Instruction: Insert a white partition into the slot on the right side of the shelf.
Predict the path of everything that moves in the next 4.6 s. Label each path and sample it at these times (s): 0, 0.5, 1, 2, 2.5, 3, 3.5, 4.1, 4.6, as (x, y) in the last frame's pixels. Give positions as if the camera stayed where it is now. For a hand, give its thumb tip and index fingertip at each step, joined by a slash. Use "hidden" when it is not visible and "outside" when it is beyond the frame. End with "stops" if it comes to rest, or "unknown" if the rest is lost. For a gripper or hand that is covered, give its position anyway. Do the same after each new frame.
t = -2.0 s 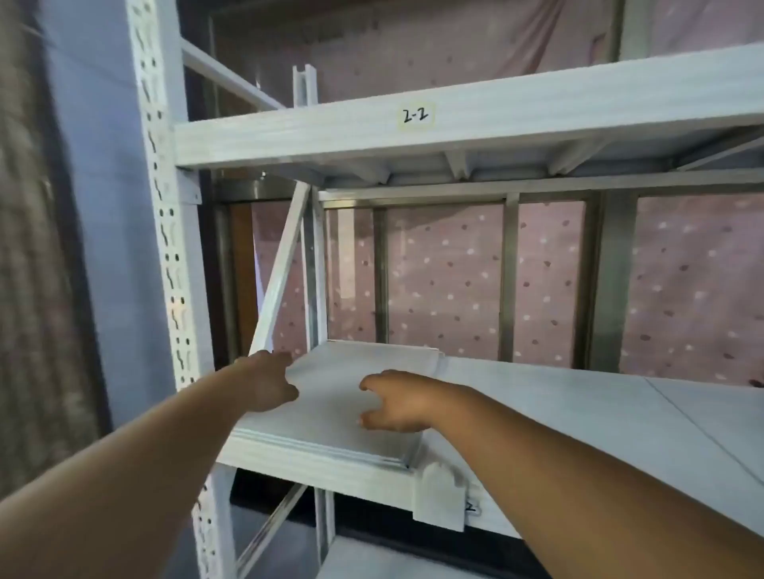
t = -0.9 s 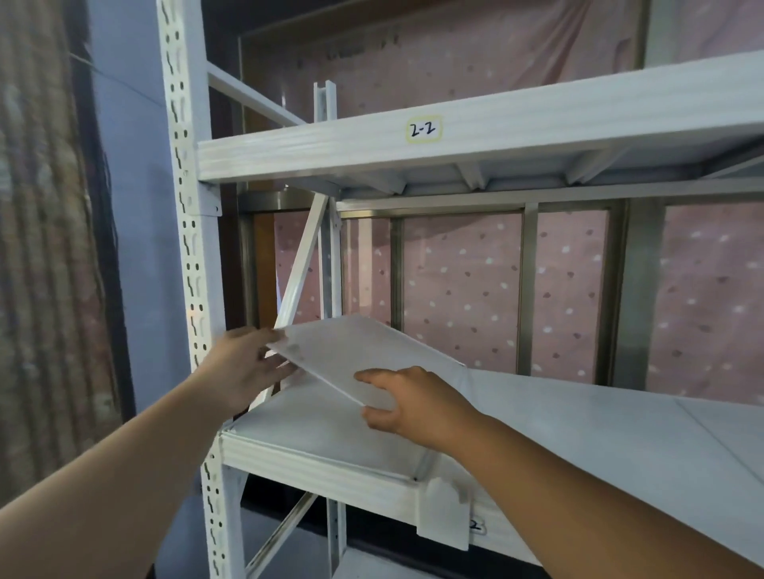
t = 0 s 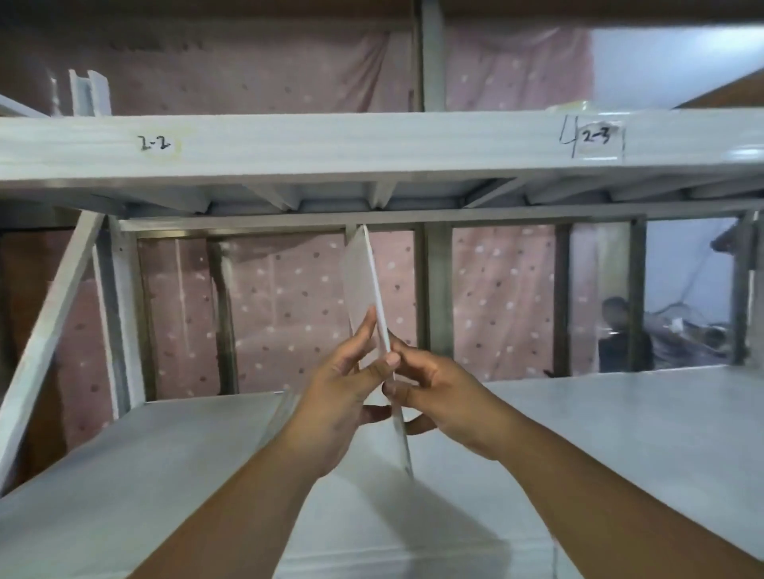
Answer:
white translucent partition panel: (372, 328) (536, 299) (678, 296) outside outside stops
left hand: (399, 355)/(380, 307) (601, 326)/(570, 275) outside/(733, 272) outside outside outside outside outside outside
right hand: (382, 378)/(375, 327) (579, 346)/(559, 301) (761, 350)/(729, 311) outside outside outside outside outside outside

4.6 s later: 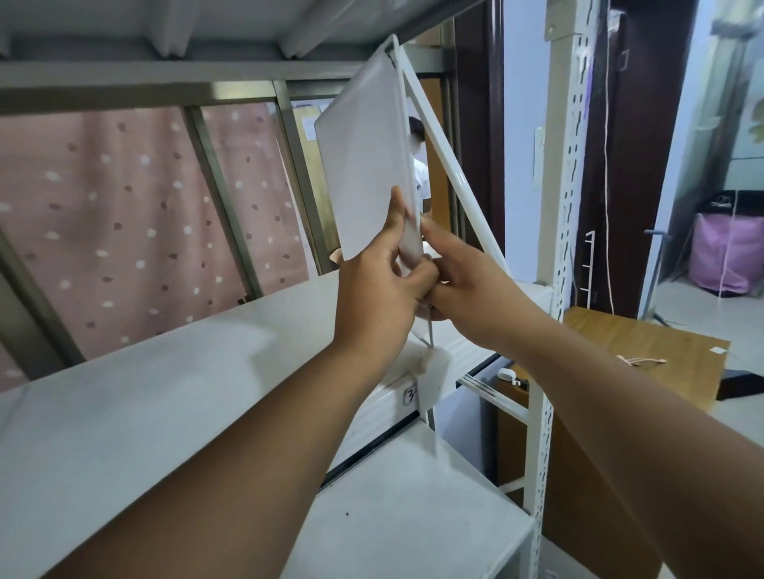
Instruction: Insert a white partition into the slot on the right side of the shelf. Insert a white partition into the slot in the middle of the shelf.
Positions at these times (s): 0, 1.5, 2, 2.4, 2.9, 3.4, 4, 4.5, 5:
white translucent partition panel: (374, 191) (343, 221) stops
left hand: (425, 260)/(393, 191) (350, 312)/(329, 270) (272, 364)/(247, 312) (132, 417)/(120, 350) outside outside unknown
right hand: (424, 288)/(400, 217) (394, 287)/(420, 239) (375, 327)/(442, 255) (246, 383)/(336, 310) outside/(76, 392) outside unknown

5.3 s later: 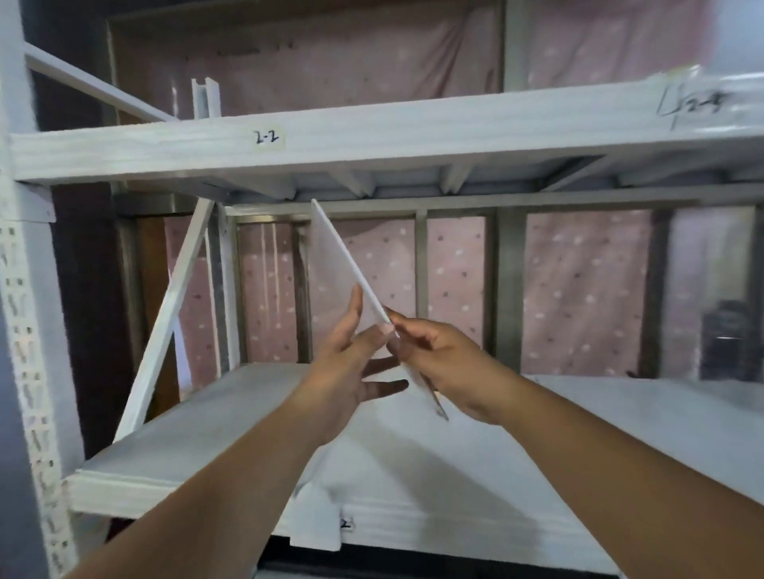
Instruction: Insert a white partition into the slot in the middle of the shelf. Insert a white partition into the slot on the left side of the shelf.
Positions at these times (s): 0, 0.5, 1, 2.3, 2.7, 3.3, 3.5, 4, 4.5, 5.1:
white translucent partition panel: (356, 304) (537, 306) (596, 312) (594, 324) (597, 330) (599, 342) (582, 342) stops
white translucent partition panel: (221, 420) (221, 420) (221, 420) (221, 420) (221, 420) (221, 420) (221, 420) (221, 420) (221, 420) (126, 460)
left hand: (397, 329)/(368, 287) (579, 338)/(552, 295) (669, 367)/(622, 303) (662, 404)/(634, 329) (671, 427)/(639, 352) (664, 438)/(642, 366) (650, 423)/(645, 367) (396, 409)/(394, 357) (162, 474)/(153, 421) (104, 507)/(105, 488)
right hand: (386, 337)/(367, 313) (550, 368)/(540, 303) (634, 398)/(606, 332) (648, 433)/(617, 387) (640, 445)/(619, 409) (643, 448)/(623, 407) (667, 421)/(672, 370) (407, 405)/(411, 365) (217, 455)/(254, 415) (177, 490)/(188, 434)

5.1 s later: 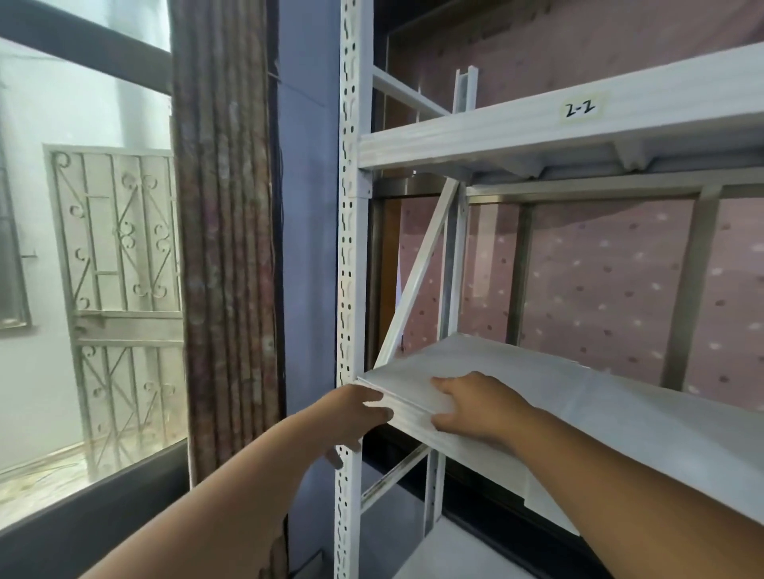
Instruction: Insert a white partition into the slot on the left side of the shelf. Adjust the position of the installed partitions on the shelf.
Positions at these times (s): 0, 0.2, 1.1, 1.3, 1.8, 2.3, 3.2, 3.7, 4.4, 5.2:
white translucent partition panel: (466, 376) (471, 364) (556, 312) (558, 311) (577, 309) (581, 313) (583, 308) (589, 324) (590, 327) (607, 328)
left hand: (388, 409)/(381, 397) (399, 376)/(390, 388) (557, 322)/(572, 301) (559, 321)/(575, 298) (576, 324)/(575, 295) (579, 328)/(582, 288) (575, 345)/(578, 296) (577, 368)/(586, 326) (579, 373)/(587, 325) (614, 469)/(577, 455)
right hand: (431, 417)/(434, 377) (433, 395)/(437, 359) (537, 361)/(547, 309) (539, 361)/(549, 310) (553, 364)/(557, 321) (554, 365)/(555, 326) (556, 381)/(548, 351) (557, 405)/(567, 356) (563, 410)/(574, 358) (742, 479)/(736, 419)

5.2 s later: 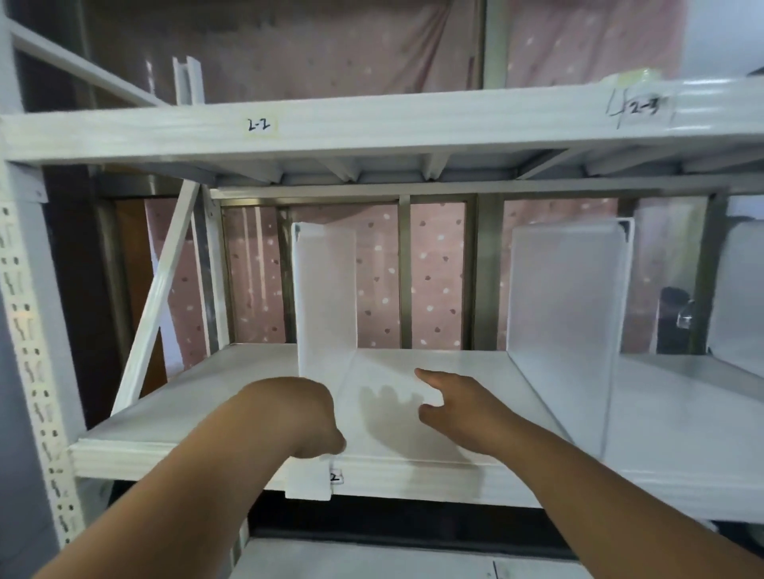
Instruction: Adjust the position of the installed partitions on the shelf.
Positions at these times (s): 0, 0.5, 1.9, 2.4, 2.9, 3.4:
left hand: (338, 434)/(306, 436) (442, 403)/(425, 354) (457, 426)/(447, 374) (605, 487)/(553, 455) (592, 485)/(549, 450) (363, 503)/(360, 510)
right hand: (418, 404)/(416, 363) (481, 377)/(473, 349) (530, 382)/(510, 344) (609, 493)/(598, 435) (611, 513)/(606, 455) (436, 465)/(435, 451)

